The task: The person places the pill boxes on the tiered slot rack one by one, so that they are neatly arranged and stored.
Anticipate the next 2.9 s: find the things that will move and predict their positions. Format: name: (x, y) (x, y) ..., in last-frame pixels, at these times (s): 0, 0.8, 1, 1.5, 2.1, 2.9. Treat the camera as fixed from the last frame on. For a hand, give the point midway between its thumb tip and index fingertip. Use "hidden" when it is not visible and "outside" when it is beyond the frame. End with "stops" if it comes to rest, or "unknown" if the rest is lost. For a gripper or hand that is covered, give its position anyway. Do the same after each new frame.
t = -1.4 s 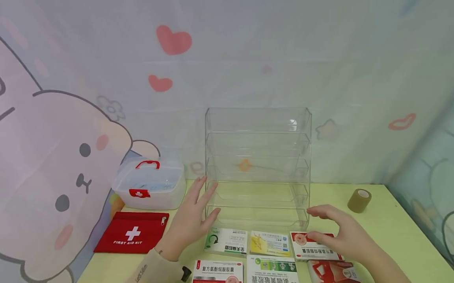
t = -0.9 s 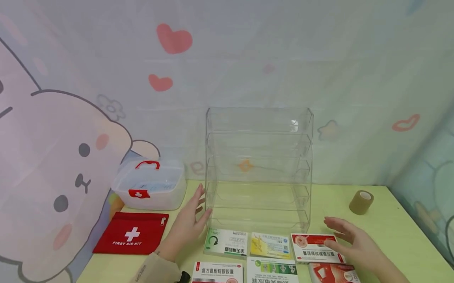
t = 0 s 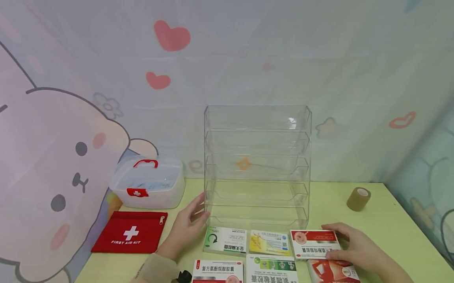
red and white pill box: (316, 244) (314, 242) (315, 241) (311, 229) (290, 197) (268, 138)
right hand: (316, 233) (319, 227) (320, 226) (319, 216) (301, 189) (280, 138)

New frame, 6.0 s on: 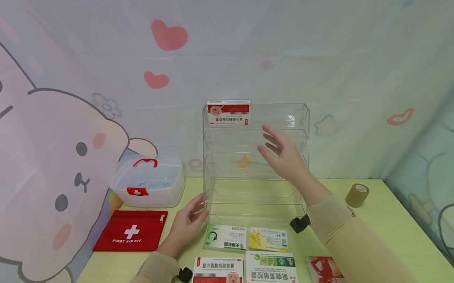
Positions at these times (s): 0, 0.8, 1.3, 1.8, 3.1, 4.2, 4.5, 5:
red-orange pill box: (327, 270) (327, 270) (327, 270) (327, 270) (333, 270) (331, 251) (329, 232) (312, 199)
right hand: (257, 137) (278, 184) (300, 210) (317, 230) (333, 257) (333, 239) (334, 224) (320, 196)

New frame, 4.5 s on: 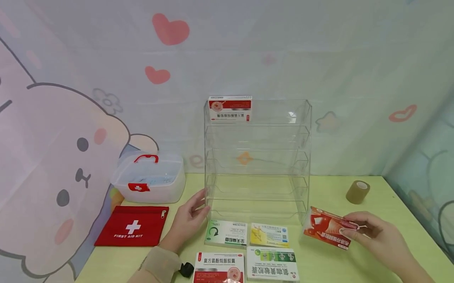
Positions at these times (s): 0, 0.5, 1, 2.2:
red-orange pill box: (331, 228) (314, 194) (301, 165) (287, 94)
right hand: (335, 220) (321, 192) (309, 164) (293, 95)

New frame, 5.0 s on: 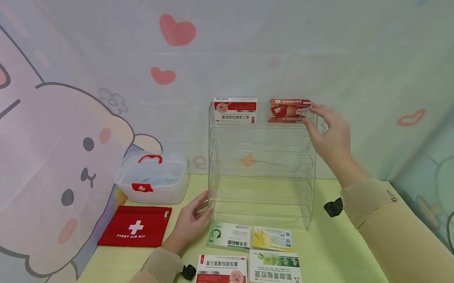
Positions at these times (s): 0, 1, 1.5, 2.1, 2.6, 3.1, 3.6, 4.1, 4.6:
yellow and white pill box: (272, 239) (272, 239) (272, 239) (272, 239) (273, 239) (273, 238) (273, 238) (274, 236) (276, 226)
right hand: (299, 116) (289, 191) (282, 213) (281, 224) (279, 229) (277, 230) (277, 231) (281, 227) (283, 222)

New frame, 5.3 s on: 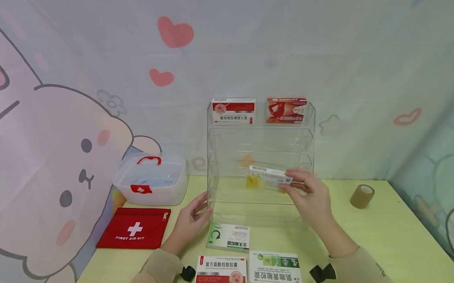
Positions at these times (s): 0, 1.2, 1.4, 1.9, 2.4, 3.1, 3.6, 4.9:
yellow and white pill box: (269, 178) (253, 133) (251, 134) (245, 135) (239, 139) (235, 140) stops
right hand: (277, 179) (261, 133) (258, 132) (253, 134) (248, 138) (243, 137) (251, 138) (277, 187)

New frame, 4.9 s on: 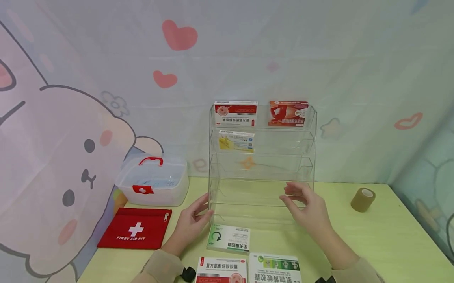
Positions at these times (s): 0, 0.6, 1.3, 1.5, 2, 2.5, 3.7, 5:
large white pill box with green picture strip: (275, 270) (275, 270) (275, 270) (275, 269) (275, 269) (277, 265) (281, 247) (295, 160)
right hand: (278, 189) (276, 220) (279, 249) (280, 253) (281, 259) (284, 251) (291, 234) (304, 161)

